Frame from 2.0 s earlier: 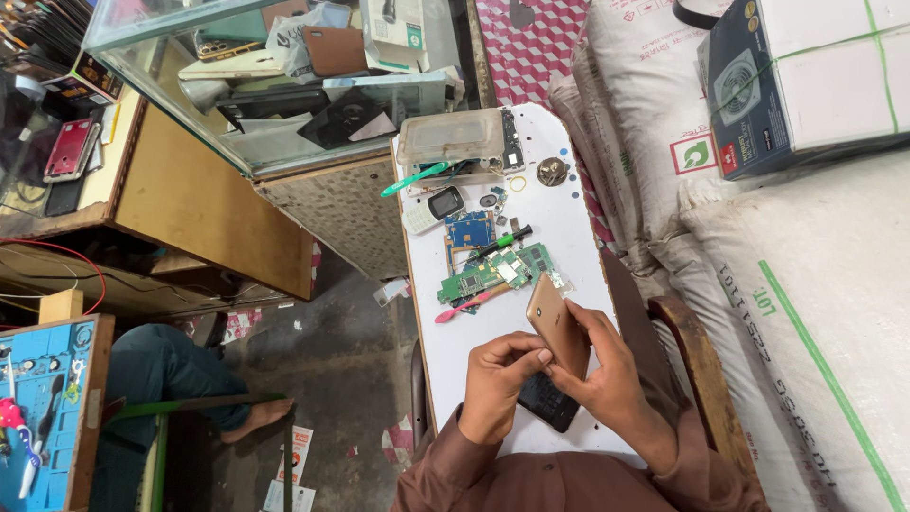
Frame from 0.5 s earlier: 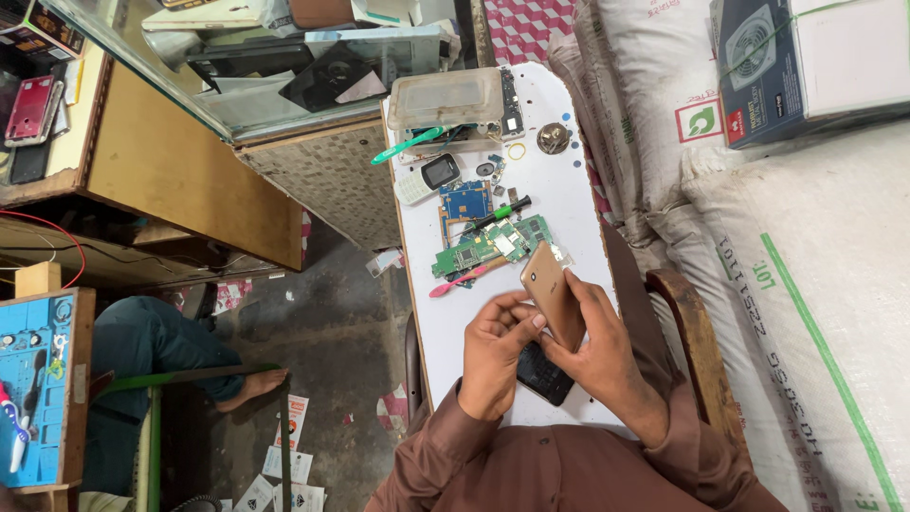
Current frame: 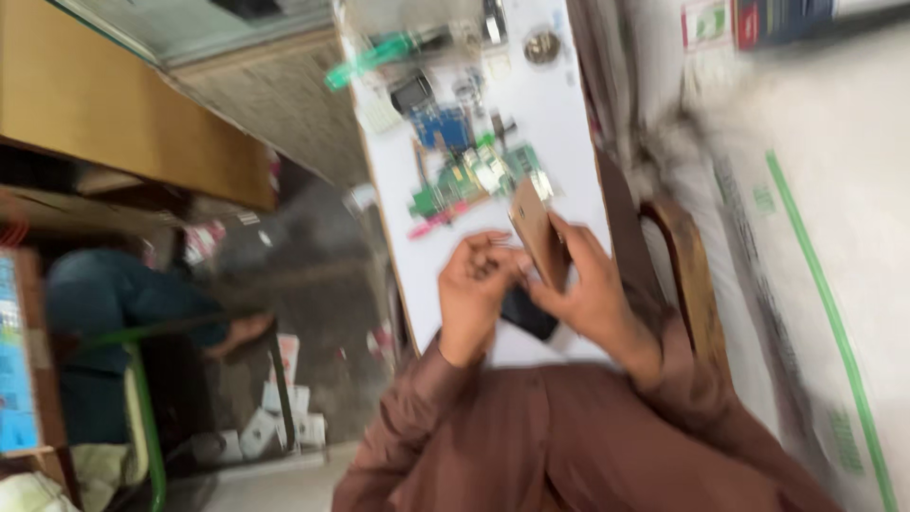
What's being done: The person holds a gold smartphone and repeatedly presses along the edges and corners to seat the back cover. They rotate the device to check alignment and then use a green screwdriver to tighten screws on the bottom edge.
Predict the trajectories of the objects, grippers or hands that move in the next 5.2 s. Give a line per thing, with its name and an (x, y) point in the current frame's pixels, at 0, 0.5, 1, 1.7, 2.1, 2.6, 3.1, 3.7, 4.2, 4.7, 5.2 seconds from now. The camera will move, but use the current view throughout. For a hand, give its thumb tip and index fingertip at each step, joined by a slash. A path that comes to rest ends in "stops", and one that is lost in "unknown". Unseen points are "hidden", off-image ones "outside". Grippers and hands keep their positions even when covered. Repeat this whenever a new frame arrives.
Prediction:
gold phone back cover: (537, 235) (552, 237) (549, 236) (549, 233) (547, 234) (546, 237) (542, 240) (529, 247) (533, 246) (533, 277) (535, 288)
left hand: (520, 261)/(504, 235) (538, 271)/(519, 246) (534, 268)/(511, 246) (538, 273)/(543, 260) (540, 272)/(543, 263) (533, 263)/(540, 264) (533, 253)/(540, 257) (557, 284)/(565, 249) (562, 301)/(564, 242) (510, 252)/(503, 215) (518, 273)/(508, 233)
right hand: (529, 285)/(552, 211) (544, 293)/(561, 216) (540, 289)/(564, 214) (541, 284)/(560, 215) (540, 287)/(558, 213) (536, 286)/(561, 213) (541, 277)/(547, 232) (561, 262)/(555, 251) (571, 253)/(549, 251) (564, 266)/(549, 273) (558, 272)/(550, 262)

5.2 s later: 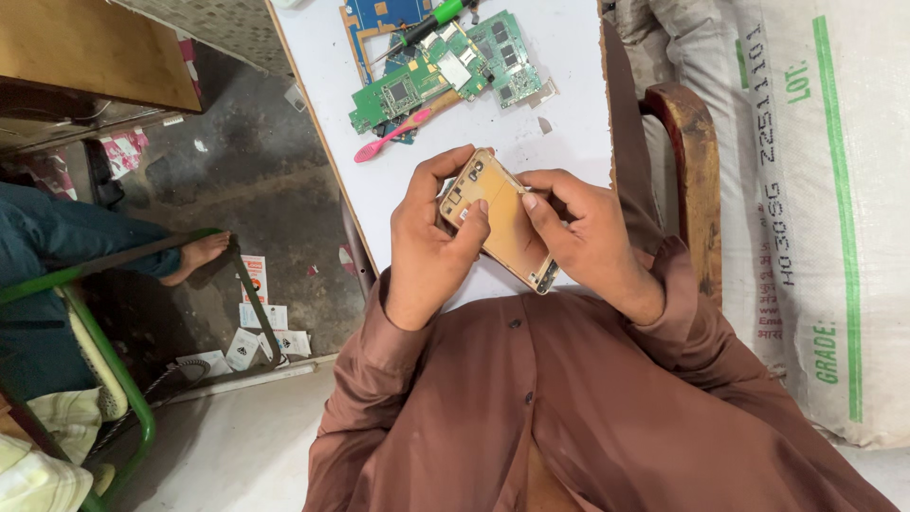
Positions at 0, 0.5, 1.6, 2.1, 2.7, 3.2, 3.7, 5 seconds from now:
gold phone back cover: (500, 219) (507, 224) (519, 232) (524, 236) (524, 232) (520, 232) (503, 233) (542, 213)
left hand: (480, 203)/(465, 151) (482, 208)/(473, 149) (515, 214)/(483, 150) (540, 236)/(493, 160) (533, 230)/(486, 161) (540, 239)/(491, 160) (499, 245)/(459, 169) (430, 209)/(400, 157)
right hand: (527, 198)/(517, 184) (531, 200)/(527, 178) (542, 202)/(525, 194) (537, 209)/(526, 199) (544, 202)/(527, 190) (535, 205)/(529, 185) (550, 206)/(538, 188) (553, 254)/(544, 187)

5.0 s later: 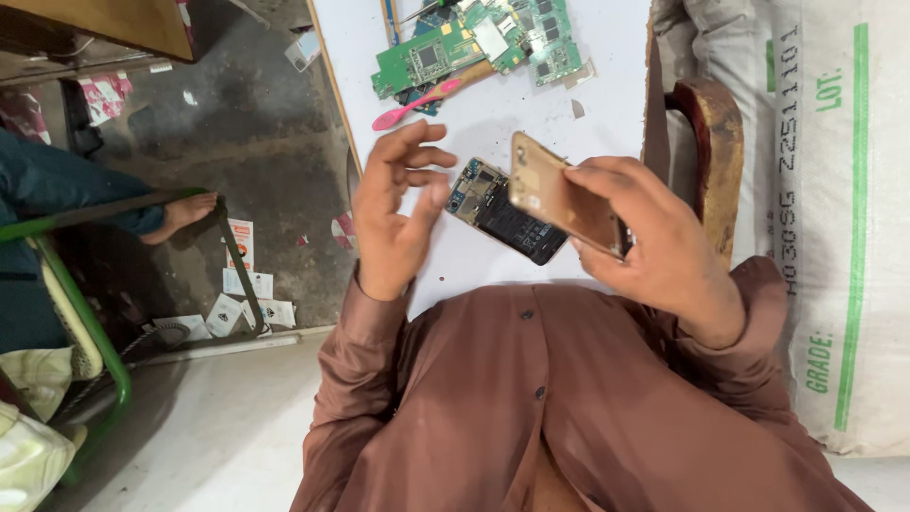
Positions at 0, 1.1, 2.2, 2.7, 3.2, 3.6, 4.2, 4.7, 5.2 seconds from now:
gold phone back cover: (567, 199) (519, 223) (493, 209) (490, 214) (488, 214) (503, 222) (515, 229) (528, 211) (509, 225)
left hand: (450, 184)/(421, 126) (452, 197)/(473, 200) (441, 190)/(439, 180) (444, 191)/(433, 189) (456, 209)/(431, 164) (462, 236)/(498, 176) (481, 206)/(494, 177) (494, 206)/(518, 168) (491, 233)/(489, 203)
right hand: (574, 242)/(573, 171) (553, 232)/(518, 227) (512, 269)/(527, 194) (507, 278)/(521, 194) (515, 261)/(527, 190) (509, 279)/(522, 194) (509, 269)/(525, 192) (525, 231)/(550, 193) (554, 212)/(551, 204)

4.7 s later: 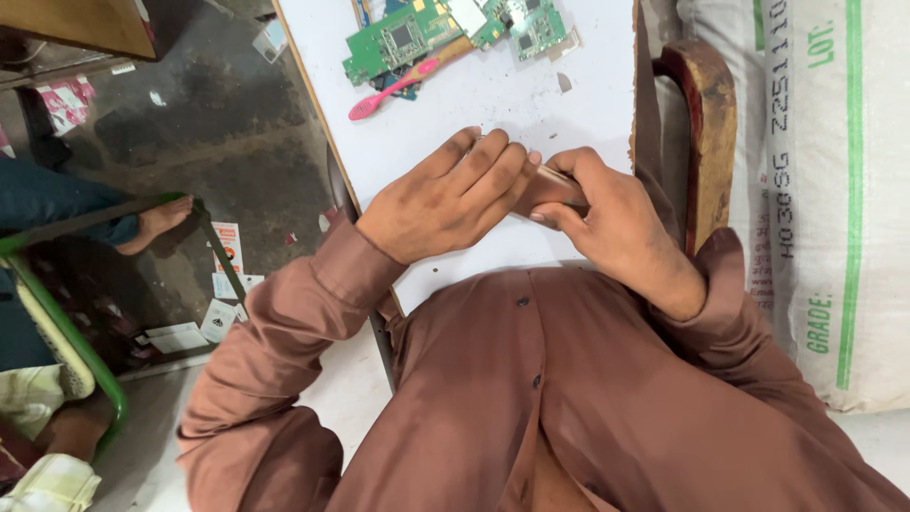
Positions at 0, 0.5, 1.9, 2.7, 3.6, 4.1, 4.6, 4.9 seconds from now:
gold phone back cover: (537, 191) (520, 208) (544, 246) (539, 215) (515, 151) (487, 173) stops
smartphone body with black screen: hidden (523, 189) (548, 210) (539, 191) (518, 138) (494, 153) (503, 169) (520, 180)
left hand: (502, 188)/(526, 147) (501, 217)/(498, 186) (499, 232)/(507, 209) (505, 215)/(505, 196) (480, 136)/(461, 70) (480, 183)/(460, 64) (495, 208)/(475, 71) (520, 245)/(503, 106)
right hand: (535, 212)/(558, 171) (565, 190)/(564, 183) (620, 277)/(589, 212) (604, 229)/(568, 172) (549, 199)/(555, 151) (529, 231)/(535, 175) (523, 241)/(525, 168) (528, 246)/(538, 145)

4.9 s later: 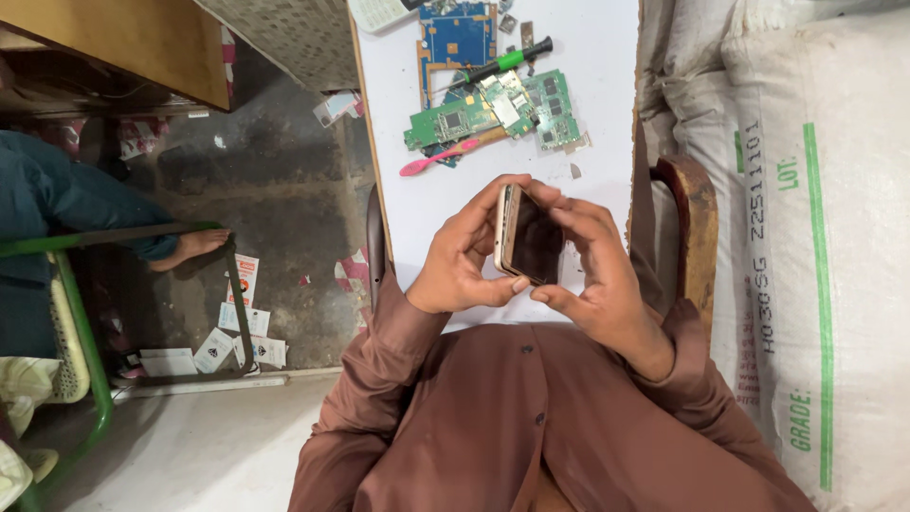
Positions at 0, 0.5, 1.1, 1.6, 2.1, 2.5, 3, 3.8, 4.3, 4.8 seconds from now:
gold phone back cover: (508, 235) (538, 264) (547, 251) (549, 255) (540, 255) (542, 255) (537, 241) (530, 263) (527, 263) (526, 249)
smartphone body with black screen: (533, 238) (542, 264) (553, 252) (551, 255) (544, 255) (545, 256) (553, 254) (530, 263) (527, 263) (526, 249)
left hand: (528, 288)/(526, 180) (532, 313)/(564, 202) (549, 300)/(559, 190) (550, 298)/(564, 195) (546, 301)/(557, 195) (549, 288)/(556, 187) (528, 234)/(559, 206) (523, 239)/(544, 222) (548, 269)/(541, 222) (543, 251)/(532, 220)
right hand: (534, 294)/(551, 214) (530, 303)/(550, 223) (541, 295)/(561, 211) (545, 287)/(564, 201) (541, 288)/(563, 202) (548, 268)/(562, 203) (537, 265)/(579, 195) (596, 227)/(561, 211) (564, 241)/(560, 224) (557, 220)/(552, 207)

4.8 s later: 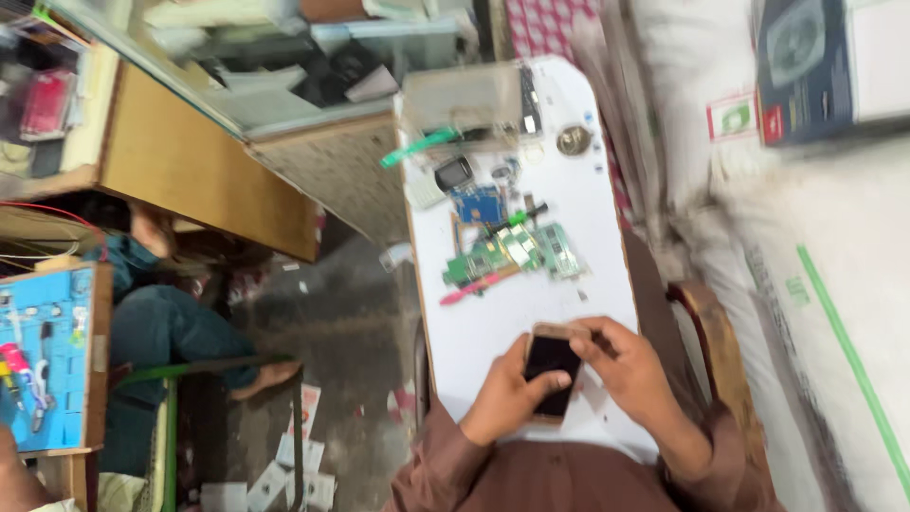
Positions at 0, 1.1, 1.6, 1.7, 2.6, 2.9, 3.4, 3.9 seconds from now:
gold phone back cover: (552, 373) (547, 353) (559, 324) (557, 323) (558, 339) (560, 340) (569, 336) (570, 345)
smartphone body with black screen: (552, 373) (549, 366) (560, 336) (558, 334) (559, 353) (561, 356) (570, 351) (573, 353)
left hand: (564, 374)/(554, 347) (528, 392)/(548, 352) (533, 345)/(531, 321) (526, 339)/(534, 315) (522, 346)/(530, 334) (528, 349)/(536, 335) (534, 359)/(534, 315) (551, 368)/(551, 324)
right hand: (576, 345)/(573, 335) (580, 362)/(573, 335) (592, 342)/(591, 325) (588, 340)/(588, 325) (593, 346)/(590, 333) (585, 362)/(589, 335) (597, 353)/(598, 317) (609, 359)/(610, 332)

